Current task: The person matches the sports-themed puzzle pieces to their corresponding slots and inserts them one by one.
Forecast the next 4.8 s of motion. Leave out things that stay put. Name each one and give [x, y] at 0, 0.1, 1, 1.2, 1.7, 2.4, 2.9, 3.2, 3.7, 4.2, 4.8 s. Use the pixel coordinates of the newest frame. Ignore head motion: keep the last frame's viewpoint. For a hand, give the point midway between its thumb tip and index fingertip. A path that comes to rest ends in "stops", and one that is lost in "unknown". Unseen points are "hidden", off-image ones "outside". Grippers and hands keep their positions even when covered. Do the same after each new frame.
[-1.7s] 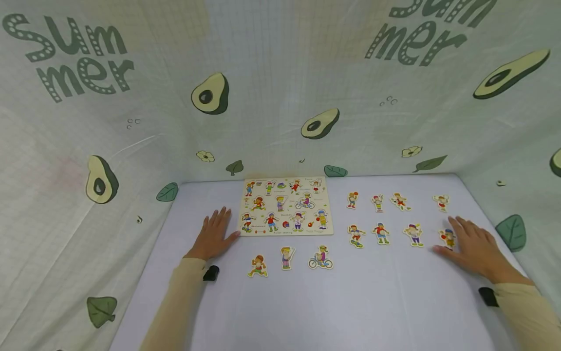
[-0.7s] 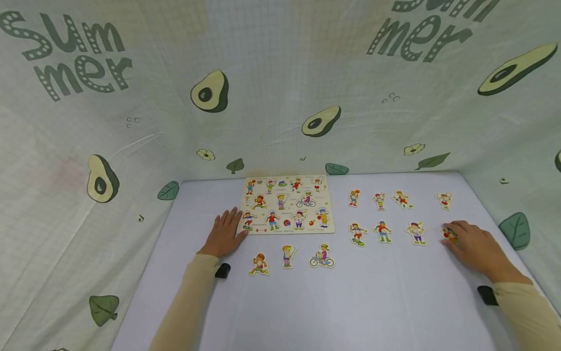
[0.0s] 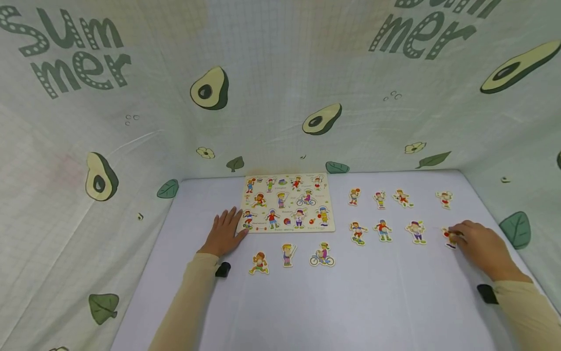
blue-capped ball player puzzle piece: [451, 236] [450, 236] [431, 227] [420, 225] [389, 223] [357, 220] [342, 218] [334, 218] [324, 215] stops
right hand: [459, 239] [459, 239] [440, 228] [428, 226] [396, 222] [362, 218] [344, 217] [336, 215] [327, 215] stops

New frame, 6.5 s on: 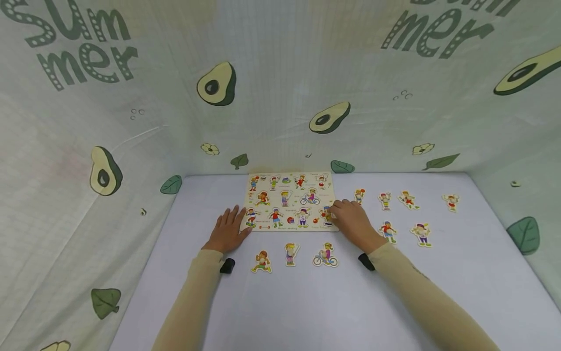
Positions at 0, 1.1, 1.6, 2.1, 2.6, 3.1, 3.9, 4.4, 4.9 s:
cyclist puzzle piece: [325, 256] [325, 256] [325, 256] [325, 257] [325, 255] [324, 256] [327, 231] [326, 212] [319, 199]
right hand: [332, 218] [332, 257] [332, 260] [329, 260] [329, 258] [328, 259] [330, 233] [329, 214] [322, 201]

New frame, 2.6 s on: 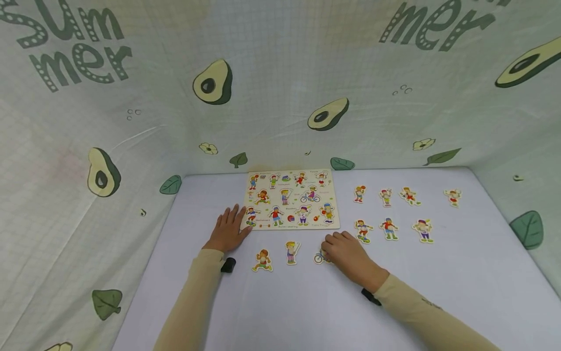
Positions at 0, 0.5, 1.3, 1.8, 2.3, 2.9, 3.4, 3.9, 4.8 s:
cyclist puzzle piece: [326, 253] [325, 254] [327, 229] [327, 210] [319, 197] [312, 195] stops
right hand: [329, 256] [328, 257] [330, 231] [329, 212] [322, 199] [314, 194] stops

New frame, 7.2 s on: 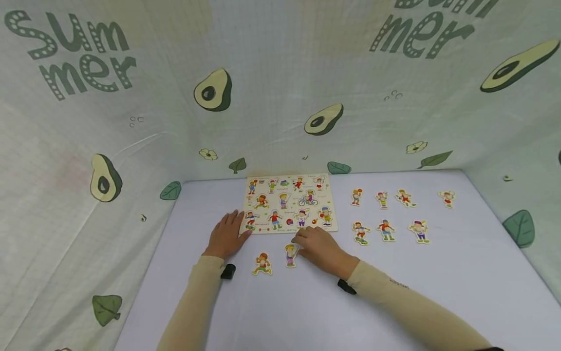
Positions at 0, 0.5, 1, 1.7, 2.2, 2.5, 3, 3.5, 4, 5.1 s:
blond child in purple puzzle piece: [290, 255] [290, 255] [291, 256] [290, 253] [293, 228] [293, 217] [288, 201] [286, 197] stops
right hand: [297, 252] [293, 257] [291, 260] [293, 253] [295, 229] [294, 218] [289, 201] [286, 195] [284, 198] [283, 200]

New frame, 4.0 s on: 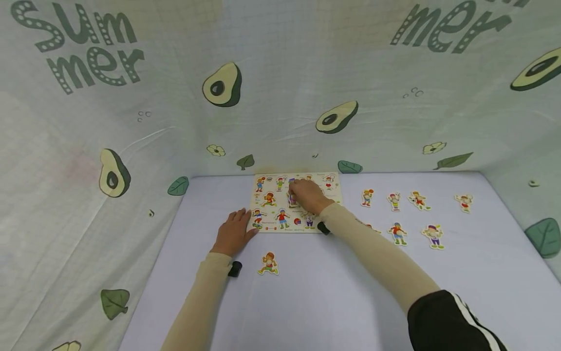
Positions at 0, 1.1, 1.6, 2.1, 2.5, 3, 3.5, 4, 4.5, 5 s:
right hand: [292, 197] [291, 199] [291, 197] [291, 204] [291, 205] [286, 223] [272, 258] [269, 267] stops

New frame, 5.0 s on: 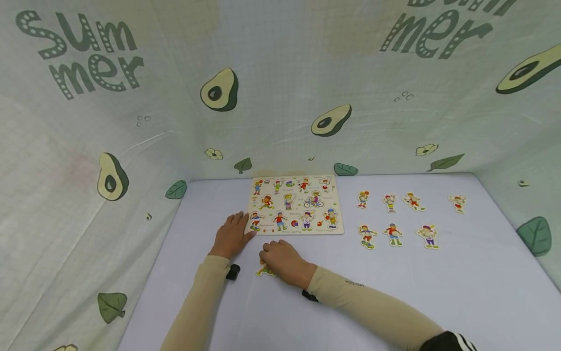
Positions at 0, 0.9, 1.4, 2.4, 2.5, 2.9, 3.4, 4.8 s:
running child puzzle piece: [266, 266] [272, 247] [277, 228] [272, 205] [271, 203] [268, 199] stops
right hand: [265, 267] [273, 248] [277, 230] [271, 206] [270, 204] [267, 200] stops

